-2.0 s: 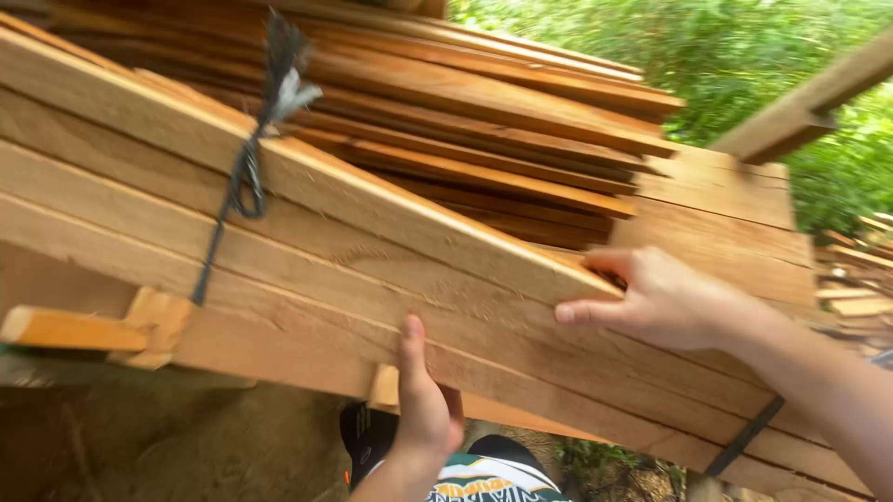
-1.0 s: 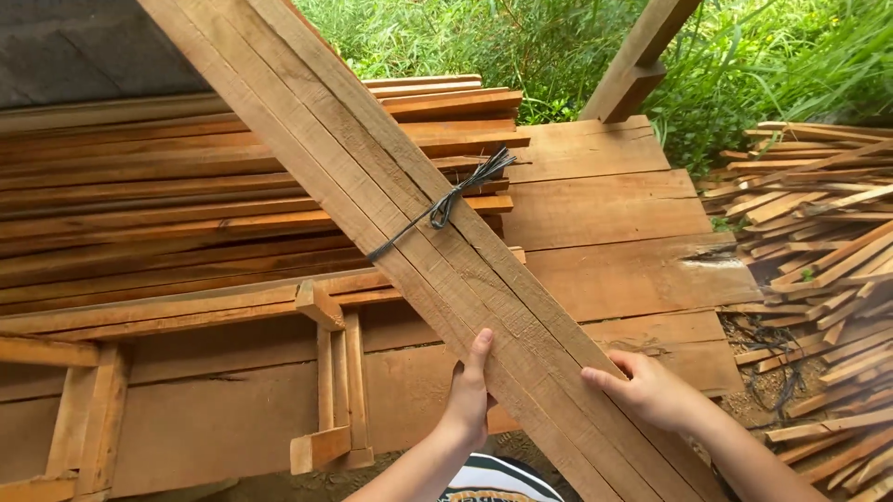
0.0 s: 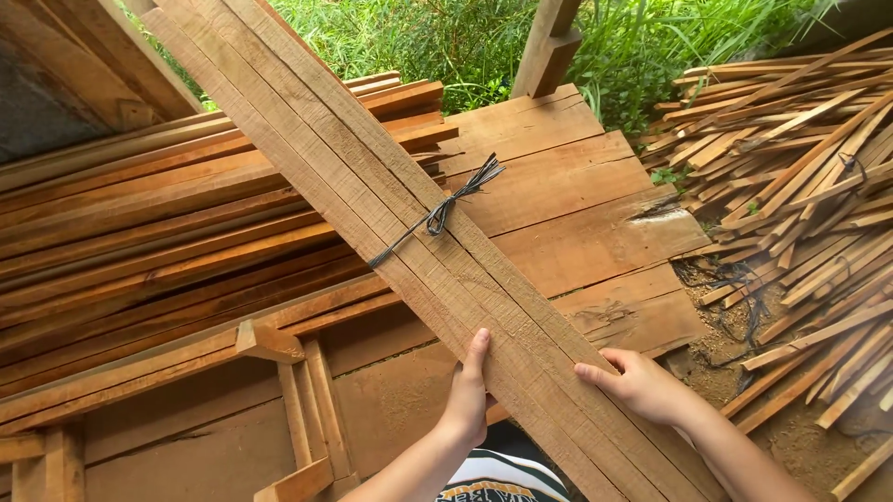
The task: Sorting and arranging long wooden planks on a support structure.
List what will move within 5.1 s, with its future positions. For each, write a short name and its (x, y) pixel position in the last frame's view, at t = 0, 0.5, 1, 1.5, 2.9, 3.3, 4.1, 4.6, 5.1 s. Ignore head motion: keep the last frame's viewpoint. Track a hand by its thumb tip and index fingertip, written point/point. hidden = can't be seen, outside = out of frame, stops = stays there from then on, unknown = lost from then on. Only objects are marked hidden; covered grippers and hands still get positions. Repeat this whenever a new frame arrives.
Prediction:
tied bundle of wooden planks: (523, 351) (577, 300) (567, 252) (555, 245) (558, 243) (561, 243) (547, 239) (544, 245) (602, 220)
left hand: (484, 337)/(492, 344) (544, 255)/(527, 284) (542, 217)/(522, 243) (533, 218)/(510, 248) (548, 243)/(519, 242) (543, 260)/(514, 244) (548, 296)/(522, 290) (548, 300)/(521, 295) (518, 283)/(506, 260)
right hand: (579, 370)/(586, 383) (608, 308)/(615, 329) (583, 263)/(584, 286) (569, 267)/(569, 290) (575, 282)/(580, 278) (580, 279)/(583, 277) (577, 286)/(579, 293) (576, 290)/(581, 294) (560, 286)/(572, 270)

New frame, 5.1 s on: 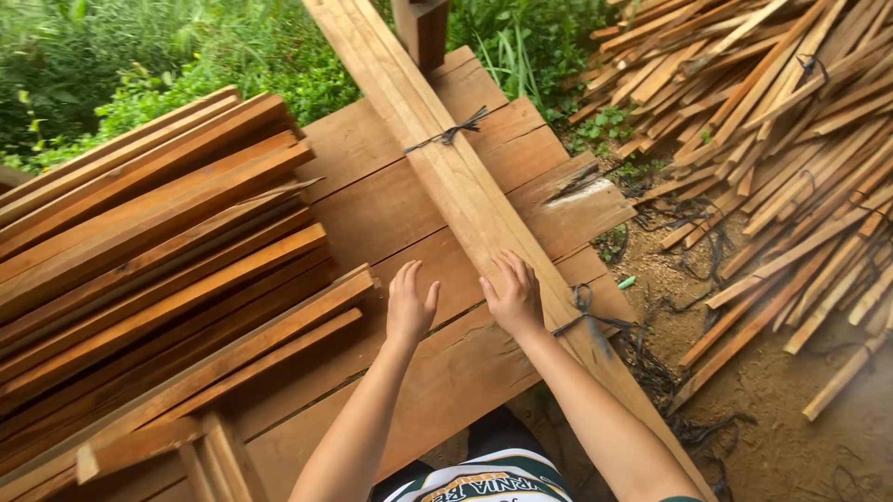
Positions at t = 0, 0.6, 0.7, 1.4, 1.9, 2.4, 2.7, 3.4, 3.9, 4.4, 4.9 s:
long light orange wooden plank: (195, 386) (195, 386) (195, 386) (195, 386) (195, 386) (195, 386) (195, 386) (225, 397) (198, 393) (132, 496) (240, 432)
left hand: (437, 285)/(420, 262) (254, 360)/(216, 344) (237, 377)/(198, 361) (100, 486)/(63, 475) outside outside (137, 456)/(119, 438) (170, 462)/(142, 444) (126, 457)/(110, 443) outside (184, 487)/(177, 466)
right hand: (480, 280)/(491, 259) (315, 339)/(316, 309) (301, 354)/(300, 324) (160, 425)/(146, 400) (213, 425)/(222, 388) (190, 434)/(209, 395) (194, 437)/(211, 397) (222, 422)/(217, 386) (208, 409)/(202, 389) outside (217, 465)/(214, 436)

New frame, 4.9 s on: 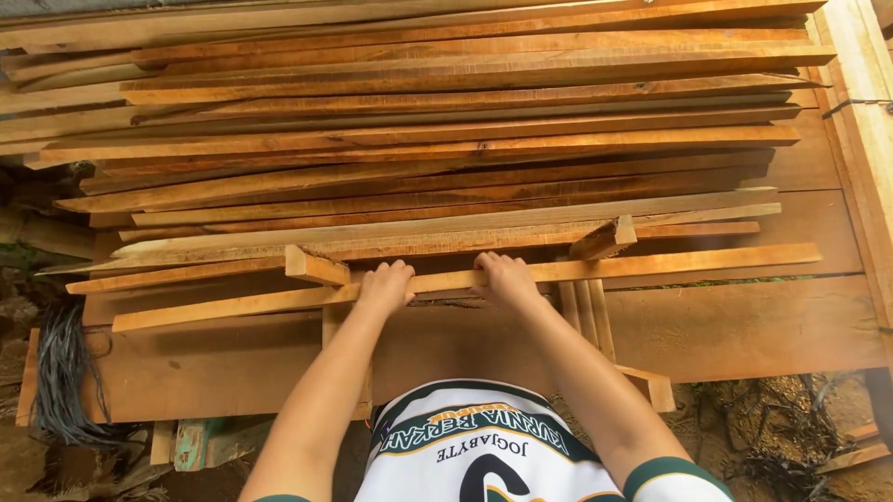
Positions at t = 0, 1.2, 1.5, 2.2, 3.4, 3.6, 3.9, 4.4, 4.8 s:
long light orange wooden plank: (449, 280) (448, 349) (449, 352) (448, 357) (451, 359) stops
left hand: (411, 296)/(409, 275) (426, 362)/(415, 344) (425, 361)/(416, 344) (431, 366)/(421, 348) (428, 364)/(420, 350) (425, 369)/(418, 353) (429, 369)/(421, 347) (437, 364)/(425, 360) (455, 295)/(448, 289)
right hand: (473, 292)/(478, 268) (469, 356)/(477, 340) (469, 358)/(479, 343) (469, 360)/(479, 348) (468, 366)/(480, 348) (475, 369)/(485, 348) (466, 366)/(477, 346) (462, 339)/(474, 338) (462, 176)/(478, 146)

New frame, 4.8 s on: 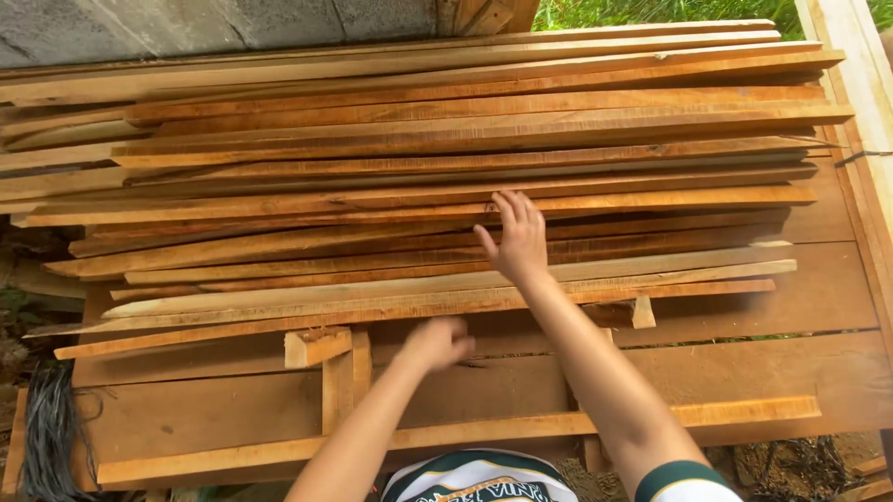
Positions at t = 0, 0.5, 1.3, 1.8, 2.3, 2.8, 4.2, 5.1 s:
long tan wooden plank: (412, 201) (448, 207) (477, 382) (471, 360) (478, 407) stops
left hand: (467, 346)/(459, 336) (401, 232)/(397, 206) (423, 393)/(422, 363) (437, 367)/(431, 345) (445, 424)/(435, 388) (446, 415)/(430, 384) stops
right hand: (476, 226)/(492, 196) (486, 222)/(502, 193) (526, 374)/(532, 350) (512, 362)/(517, 340) (521, 391)/(526, 384) (489, 399)/(508, 385) (484, 396)/(495, 379) (479, 409)/(500, 390)

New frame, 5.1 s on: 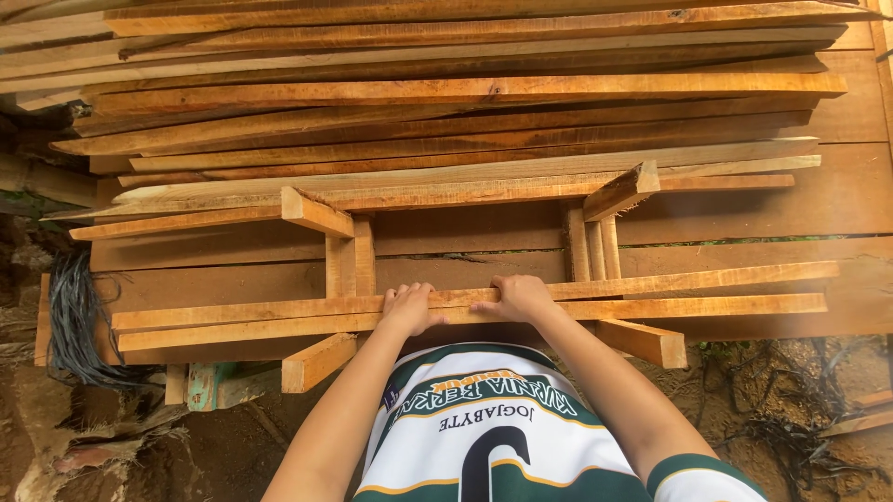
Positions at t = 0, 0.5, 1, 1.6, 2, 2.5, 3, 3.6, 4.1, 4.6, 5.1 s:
long orange plank with a knot: (467, 91) (467, 91) (466, 105) (470, 117) (466, 228) (469, 254) (470, 274) (470, 282) (474, 284) (474, 267) (474, 282)
left hand: (447, 319)/(430, 293) (448, 328)/(427, 307) (401, 134)/(390, 102) (402, 139)/(381, 95) (438, 252)/(433, 225) (444, 270)/(439, 250) (454, 317)/(439, 269) (446, 332)/(449, 302) (455, 333)/(446, 285) (462, 326)/(436, 260) (462, 334)/(437, 276)
right hand: (474, 307)/(496, 296) (481, 264)/(492, 262) (494, 130)/(509, 90) (516, 140)/(520, 107) (510, 242)/(510, 213) (491, 269)/(493, 246) (487, 276)/(495, 267) (476, 288)/(496, 276) (471, 295)/(500, 283) (480, 271)/(490, 263) (472, 292)/(495, 280)

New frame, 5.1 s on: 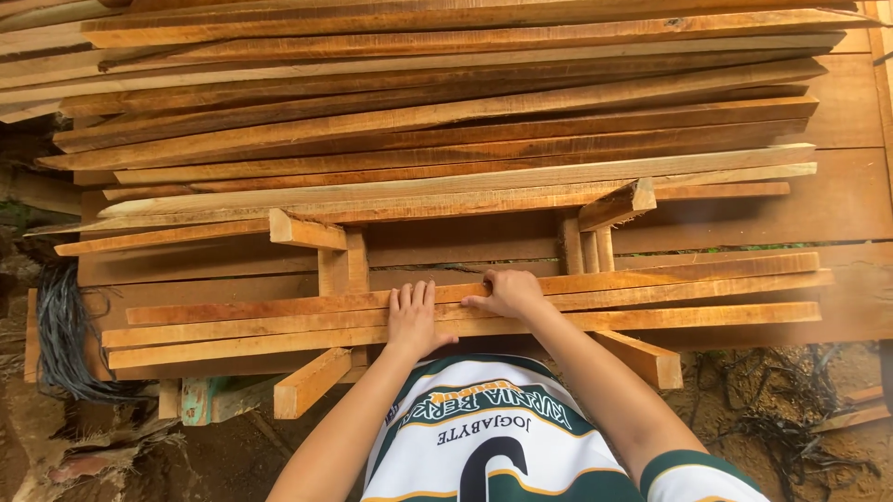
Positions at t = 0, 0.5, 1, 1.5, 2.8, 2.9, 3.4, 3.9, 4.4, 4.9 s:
long plank with tapered ends: (481, 36) (481, 36) (481, 36) (481, 36) (473, 129) (468, 126) (455, 246) (457, 250) stops
left hand: (456, 343)/(431, 284) (441, 347)/(429, 283) (456, 331)/(429, 289) (466, 194)/(454, 174) (410, 165)/(405, 148) (413, 165)/(402, 132) (431, 252)/(407, 276) (429, 268)/(417, 248) (456, 356)/(446, 295) (426, 323)/(445, 295)
right hand: (465, 302)/(488, 288) (459, 313)/(491, 295) (458, 311)/(491, 296) (472, 166)/(479, 150) (535, 148)/(536, 133) (535, 150)/(538, 127) (497, 253)/(509, 248) (481, 264)/(487, 245) stops

